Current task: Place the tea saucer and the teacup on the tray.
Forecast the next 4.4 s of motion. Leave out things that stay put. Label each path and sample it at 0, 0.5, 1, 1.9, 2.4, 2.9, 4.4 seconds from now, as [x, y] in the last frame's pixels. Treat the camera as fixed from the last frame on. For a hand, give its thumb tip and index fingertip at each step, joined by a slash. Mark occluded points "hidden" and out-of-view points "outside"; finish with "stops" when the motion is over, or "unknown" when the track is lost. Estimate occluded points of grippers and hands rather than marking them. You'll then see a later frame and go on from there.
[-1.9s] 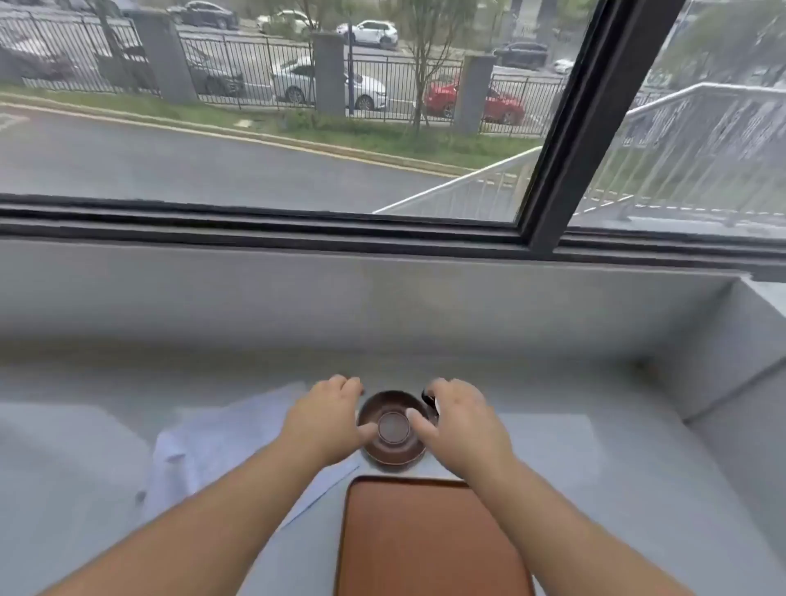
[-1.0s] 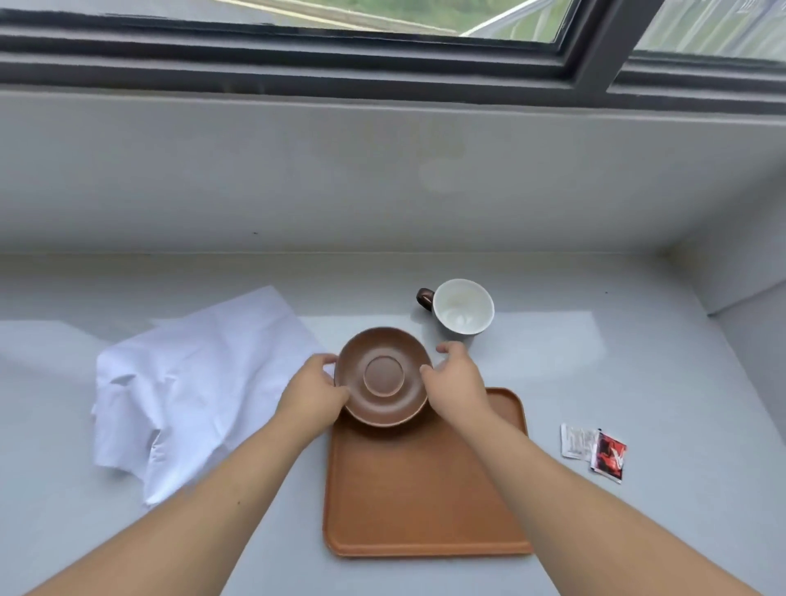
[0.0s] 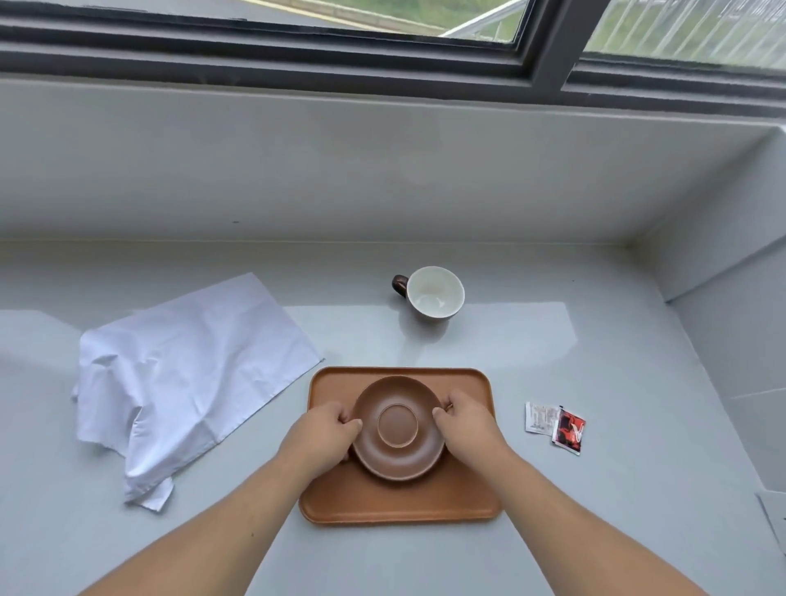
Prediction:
brown teacup with white interior: [435, 294] [435, 294] [435, 294] [435, 294] [435, 294] [429, 294] [406, 426]
left hand: [355, 422]/[342, 433] [359, 421]/[341, 435] [362, 419]/[344, 433] [362, 419]/[346, 433] [376, 349]/[365, 341] [383, 305]/[382, 277] [359, 431]/[360, 434]
right hand: [439, 409]/[443, 415] [441, 417]/[448, 422] [440, 415]/[445, 419] [441, 415]/[442, 418] [457, 334]/[463, 331] [453, 309]/[449, 296] [432, 431]/[427, 413]

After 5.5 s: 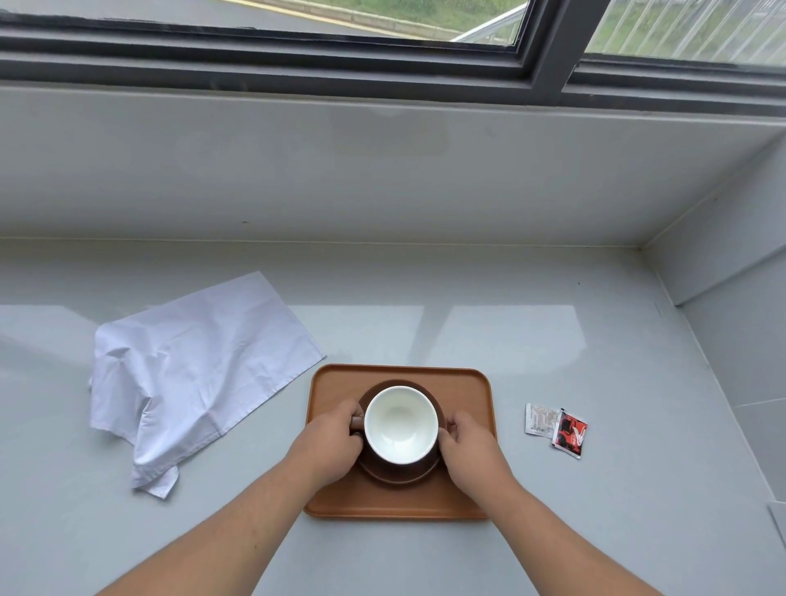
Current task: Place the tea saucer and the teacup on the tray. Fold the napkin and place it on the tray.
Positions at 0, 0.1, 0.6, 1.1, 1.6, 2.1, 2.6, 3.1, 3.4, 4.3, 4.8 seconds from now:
white cloth napkin: [200, 371] [200, 371] [200, 371] [191, 357] [137, 364] [34, 362] [8, 329] [46, 367] outside [73, 484] [81, 485]
left hand: [348, 442]/[362, 426] [350, 442]/[362, 426] [347, 444]/[351, 413] [192, 419]/[205, 408] [168, 380]/[163, 391] outside outside outside outside outside outside
right hand: [442, 429]/[444, 435] [445, 429]/[445, 433] [454, 407]/[454, 407] [305, 390]/[295, 383] [229, 378]/[232, 376] [74, 300]/[109, 286] [168, 213]/[182, 231] [194, 205]/[178, 213] [179, 166]/[160, 160] [243, 533]/[239, 545] [245, 449]/[236, 450]

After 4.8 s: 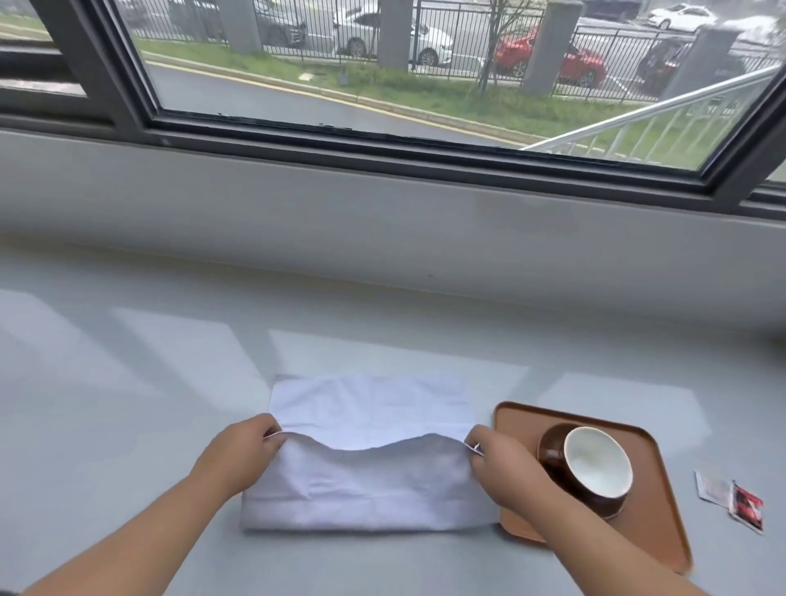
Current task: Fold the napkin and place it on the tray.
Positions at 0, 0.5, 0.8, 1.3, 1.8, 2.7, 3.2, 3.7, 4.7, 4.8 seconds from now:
white cloth napkin: [371, 457] [368, 426] [367, 421] [369, 424] [377, 426] [402, 412] [419, 422] [425, 428] [432, 425] [432, 426]
left hand: [280, 433]/[271, 448] [289, 373]/[276, 389] [294, 363]/[281, 378] [296, 384]/[266, 379] [287, 413]/[274, 416] [357, 357]/[349, 363] [412, 391]/[386, 366] [432, 389]/[424, 390] [390, 403]/[380, 393] [390, 403]/[378, 393]
right hand: [478, 455]/[469, 455] [461, 373]/[470, 385] [461, 372]/[468, 383] [465, 395]/[472, 374] [302, 483]/[312, 440] [422, 409]/[416, 404] [443, 424]/[430, 417] [430, 389]/[443, 383] [481, 394]/[479, 391] [483, 396]/[484, 396]

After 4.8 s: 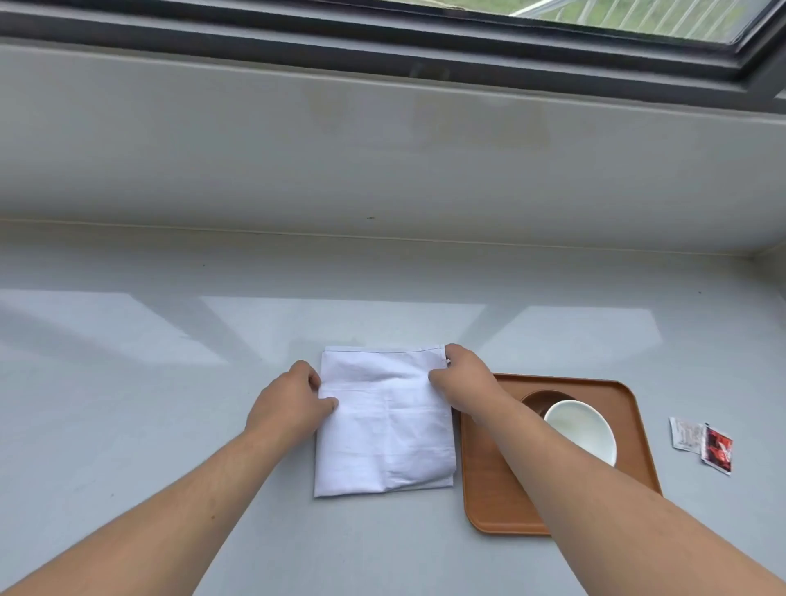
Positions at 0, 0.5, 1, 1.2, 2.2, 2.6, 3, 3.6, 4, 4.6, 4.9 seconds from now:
white cloth napkin: [386, 420] [380, 423] [383, 416] [382, 416] [386, 425] [385, 429] [381, 430] [373, 436] stops
left hand: [330, 399]/[313, 388] [338, 445]/[320, 435] [352, 483]/[342, 472] [350, 470]/[343, 471] [330, 490]/[330, 469] [336, 494]/[336, 471] [327, 494]/[328, 489] [312, 491]/[305, 494] [324, 403]/[324, 373] [320, 386]/[319, 385] [317, 395]/[321, 392]
right hand: [444, 375]/[446, 372] [423, 420]/[426, 398] [391, 503]/[405, 466] [373, 496]/[384, 464] [443, 510]/[448, 494] [428, 513]/[436, 497] [431, 509]/[431, 498] [430, 515]/[420, 514] [401, 508]/[414, 516] [410, 424]/[404, 378] [397, 393]/[392, 353]

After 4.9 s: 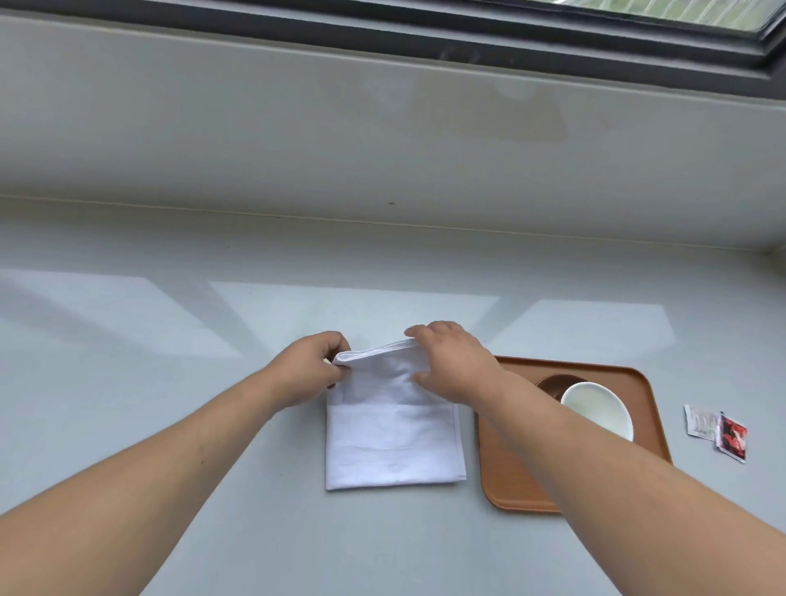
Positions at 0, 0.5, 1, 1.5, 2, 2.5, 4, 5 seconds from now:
white cloth napkin: [393, 415] [394, 441] [397, 456] [379, 474] [421, 461] [435, 463] [391, 478] [392, 466]
left hand: [339, 371]/[344, 367] [332, 438]/[341, 431] [362, 454]/[350, 430] [332, 462]/[333, 449] [377, 473]/[380, 463] [393, 479]/[409, 460] [369, 469]/[352, 484] [371, 435]/[357, 424]
right hand: [417, 371]/[412, 334] [456, 437]/[449, 430] [432, 485]/[447, 478] [395, 488]/[405, 456] [383, 573]/[395, 499] [444, 495]/[457, 502] [418, 473]/[412, 467] [415, 441]/[432, 436]

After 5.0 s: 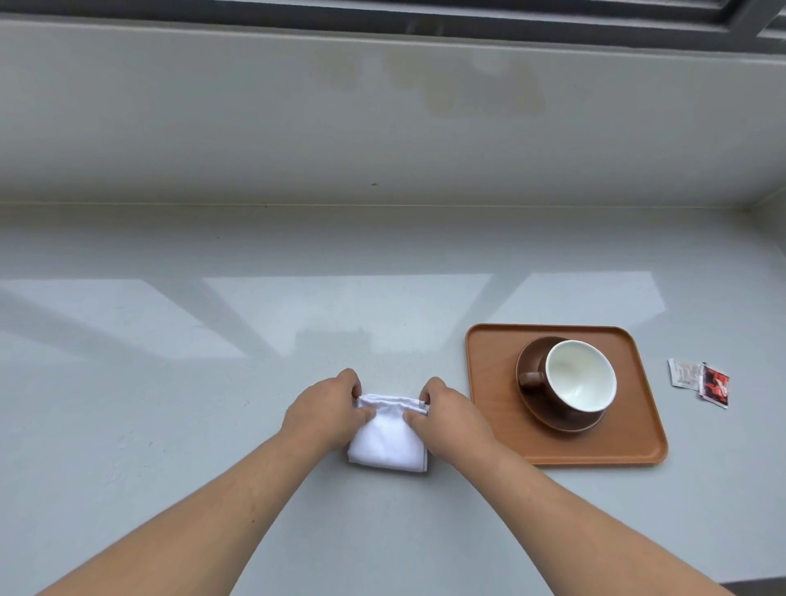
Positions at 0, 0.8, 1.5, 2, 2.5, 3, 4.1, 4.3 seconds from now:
white cloth napkin: [389, 433] [370, 407] [382, 411] [389, 414] [385, 419] [413, 422] [424, 425] [429, 414]
left hand: [368, 405]/[354, 396] [359, 433]/[355, 439] [361, 405]/[348, 437] [367, 417]/[352, 433] [373, 422]/[374, 419] [394, 431]/[402, 403] [406, 417]/[400, 403] [412, 407]/[408, 395]
right hand: [409, 407]/[425, 402] [366, 418]/[375, 374] [385, 412]/[404, 372] [414, 396]/[419, 398] [407, 402]/[405, 399] [434, 396]/[438, 396] [449, 400]/[444, 398] [438, 428]/[437, 420]

